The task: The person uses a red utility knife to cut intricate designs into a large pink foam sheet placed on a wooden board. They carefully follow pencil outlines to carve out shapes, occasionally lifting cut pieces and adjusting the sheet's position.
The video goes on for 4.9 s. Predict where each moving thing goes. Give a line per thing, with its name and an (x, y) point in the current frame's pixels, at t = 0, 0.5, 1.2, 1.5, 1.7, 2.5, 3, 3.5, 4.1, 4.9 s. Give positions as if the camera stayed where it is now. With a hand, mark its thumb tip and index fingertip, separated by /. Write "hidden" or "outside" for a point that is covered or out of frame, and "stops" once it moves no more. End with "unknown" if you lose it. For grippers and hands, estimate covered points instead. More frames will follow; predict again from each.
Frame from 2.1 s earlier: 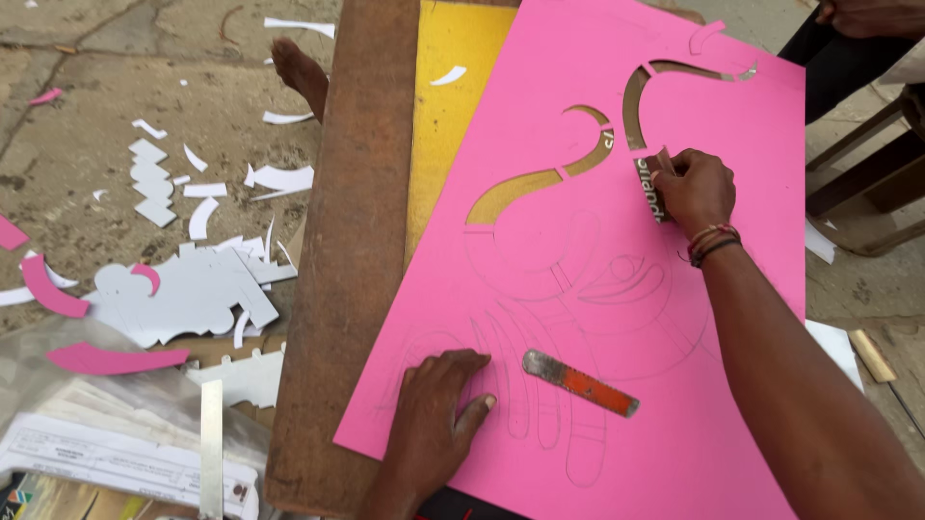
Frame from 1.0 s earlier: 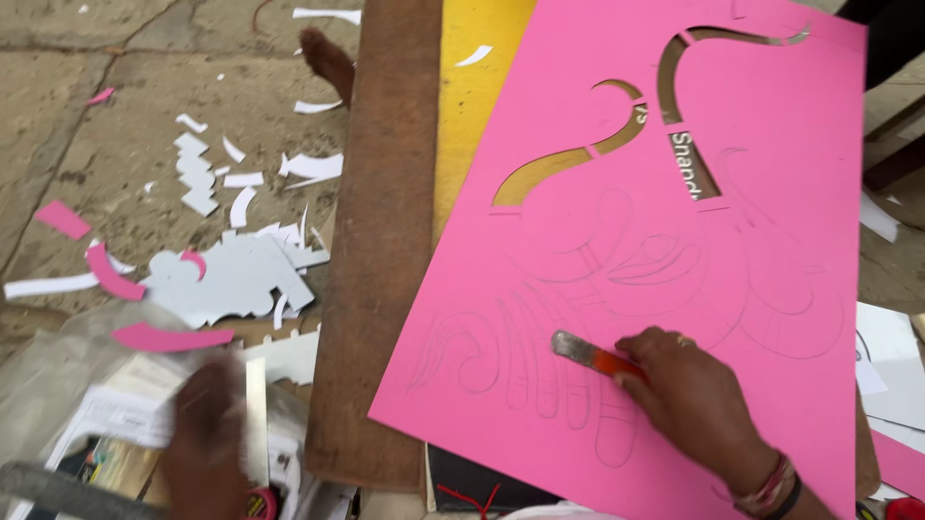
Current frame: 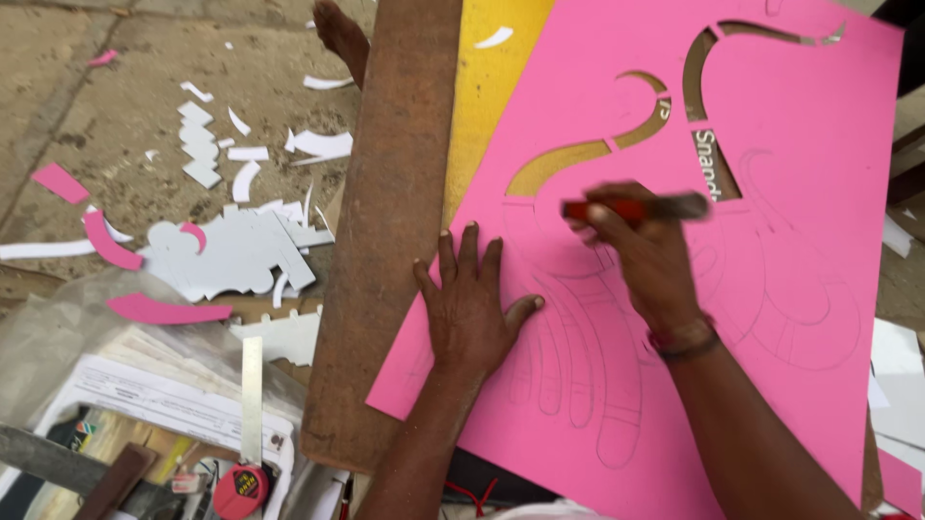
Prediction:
red utility knife: (636, 209) (624, 188) (574, 172) (573, 172) (564, 169) (553, 173) (554, 181) (548, 190) (550, 197) (565, 204)
right hand: (595, 209)/(595, 186) (584, 194)/(582, 194) (553, 182)/(555, 183) (553, 182)/(554, 179) (548, 181)/(550, 176) (541, 191)/(539, 197) (542, 200)/(542, 206) (536, 213)/(540, 220) (543, 219)/(541, 222) (566, 232)/(573, 234)

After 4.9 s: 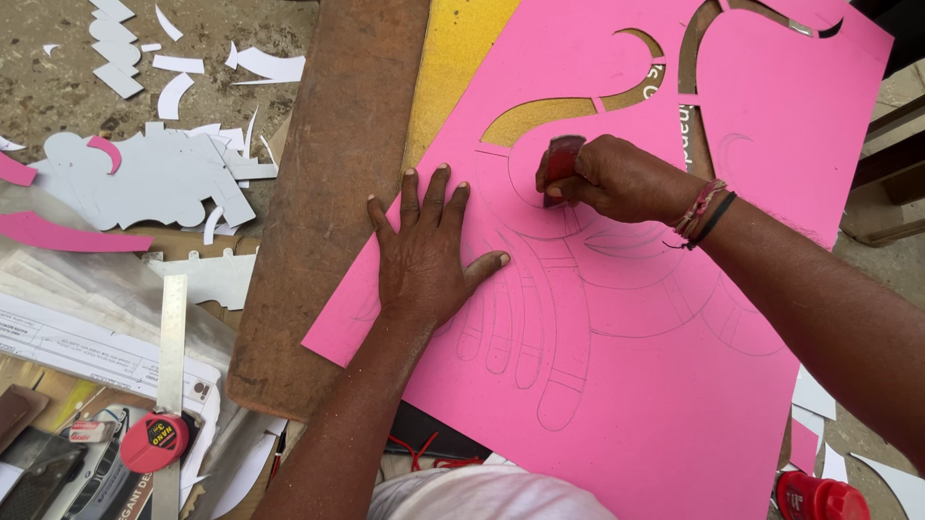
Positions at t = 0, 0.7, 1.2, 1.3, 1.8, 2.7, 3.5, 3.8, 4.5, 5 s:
red utility knife: (561, 166) (578, 172) (592, 128) (578, 125) (568, 120) (543, 134) (550, 162) (555, 167) (571, 176) (580, 184)
right hand: (555, 196)/(561, 200) (574, 196)/(565, 199) (563, 144)/(556, 148) (547, 138)/(542, 143) (545, 134)/(543, 139) (528, 157)/(529, 166) (540, 186)/(539, 188) (546, 190)/(544, 194) (565, 200)/(570, 204) (577, 206)/(566, 205)

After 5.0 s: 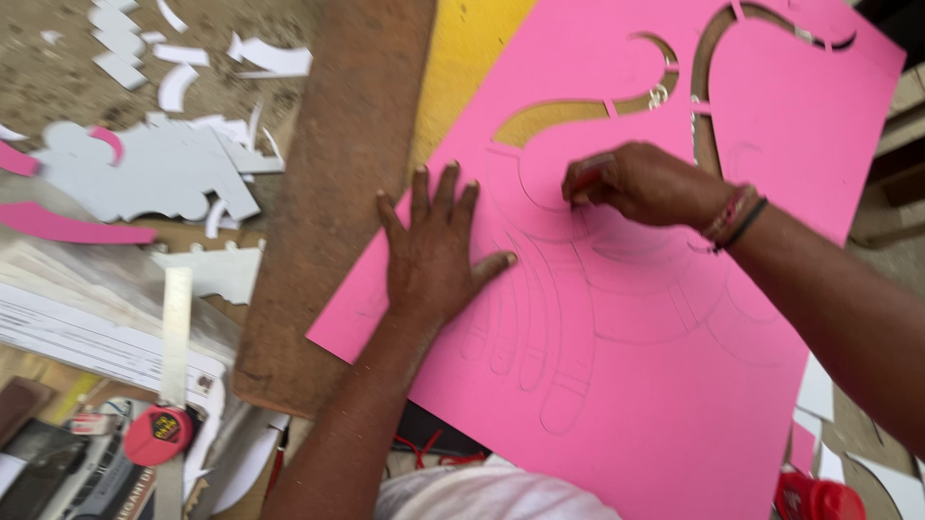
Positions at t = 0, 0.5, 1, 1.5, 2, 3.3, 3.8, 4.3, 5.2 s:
red utility knife: (585, 181) (556, 110) (548, 109) (539, 106) (540, 121) (540, 162) (547, 176) (552, 182) (566, 197)
right hand: (582, 202)/(571, 201) (527, 121)/(521, 128) (523, 119)/(518, 124) (516, 126)/(511, 128) (514, 137)/(509, 146) (519, 181)/(516, 185) (527, 201)/(524, 203) (537, 207)/(537, 214) (557, 221)/(567, 233)

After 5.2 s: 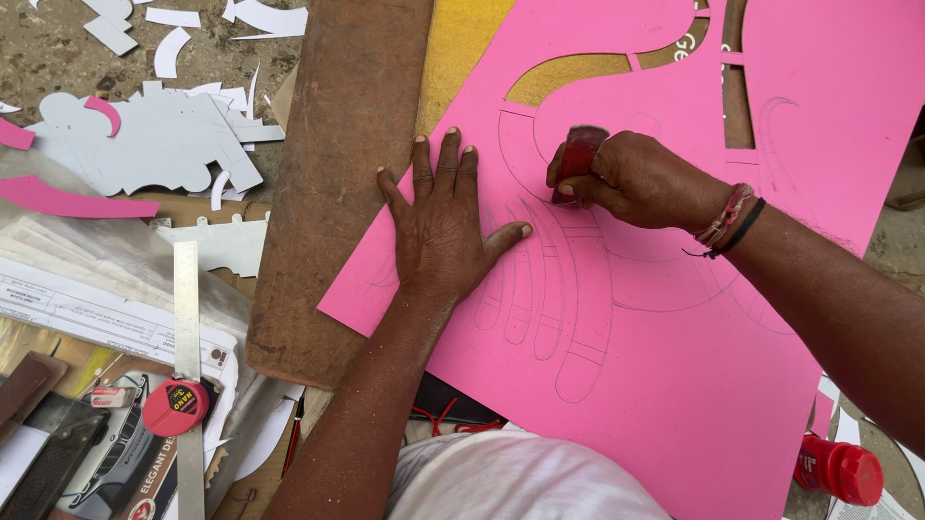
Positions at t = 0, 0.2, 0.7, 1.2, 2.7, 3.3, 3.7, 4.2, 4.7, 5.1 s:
red utility knife: (575, 160) (578, 164) (598, 169) (612, 174) (554, 67) (538, 58) (535, 66) (530, 94) (534, 114) (542, 128)
right hand: (566, 186)/(577, 200) (567, 191)/(570, 195) (590, 195)/(588, 197) (605, 200)/(592, 195) (526, 85)/(521, 87) (518, 85)/(516, 89) (515, 97)/(510, 102) (512, 119)/(512, 125) (519, 140)/(521, 144) (526, 159)/(532, 164)

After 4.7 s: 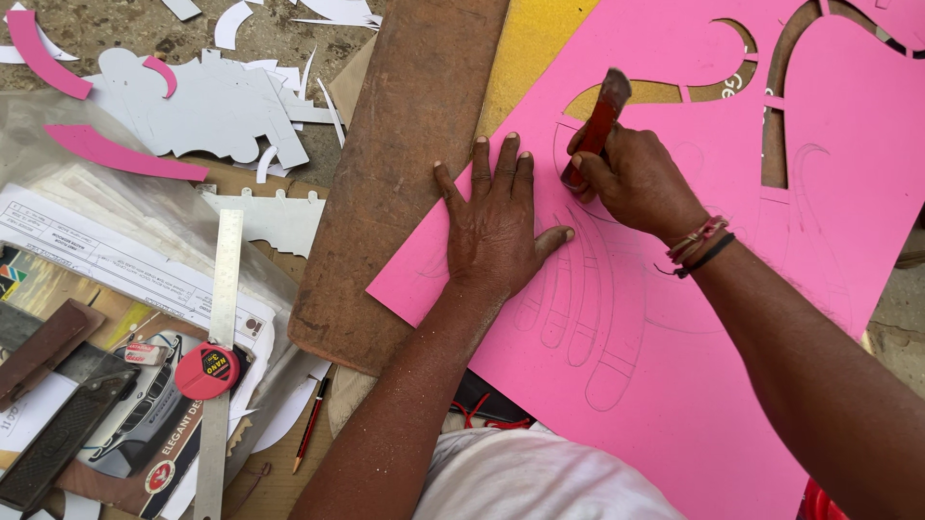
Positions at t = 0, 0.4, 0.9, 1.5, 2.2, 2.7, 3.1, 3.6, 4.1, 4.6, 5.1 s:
red utility knife: (596, 130) (600, 145) (612, 172) (633, 188) (661, 205) (671, 205) (727, 219) (717, 178) (701, 172) (711, 192) (656, 102)
right hand: (578, 154)/(576, 158) (582, 172)/(584, 178) (598, 199)/(616, 214) (624, 211)/(611, 207) (648, 223)/(632, 213) (660, 223)/(645, 214) (685, 217)/(678, 206) (682, 183)/(673, 178) (674, 188)/(664, 191) (681, 203)/(668, 204) (623, 112)/(614, 108)

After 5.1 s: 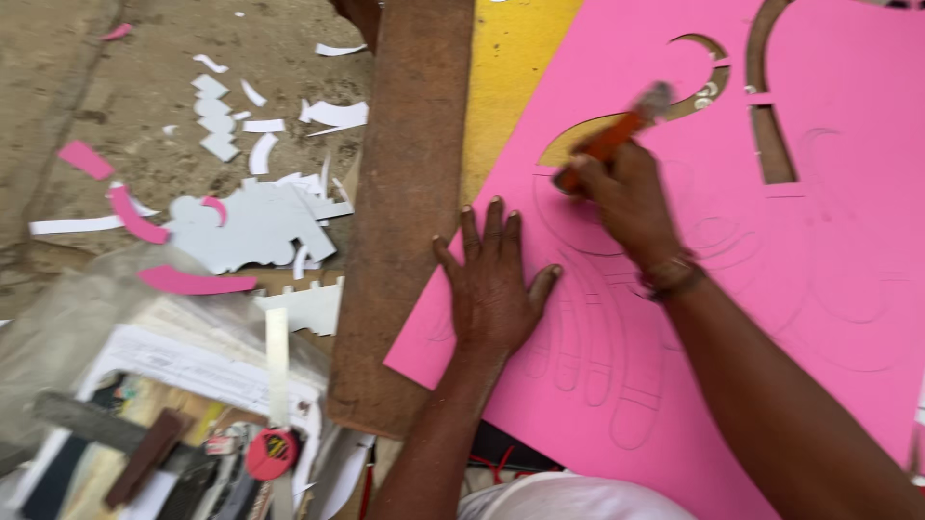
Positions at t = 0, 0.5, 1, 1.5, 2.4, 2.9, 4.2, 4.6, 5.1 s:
red utility knife: (611, 139) (587, 132) (561, 118) (563, 175) (592, 210) (600, 214) (609, 227) (622, 227) (649, 232)
right hand: (581, 155)/(575, 152) (560, 146)/(553, 149) (547, 151)/(543, 159) (553, 200)/(557, 209) (579, 239)/(594, 245) (592, 241)/(616, 252) (607, 246)/(598, 242) (620, 250)/(610, 246) (640, 248)/(625, 241)

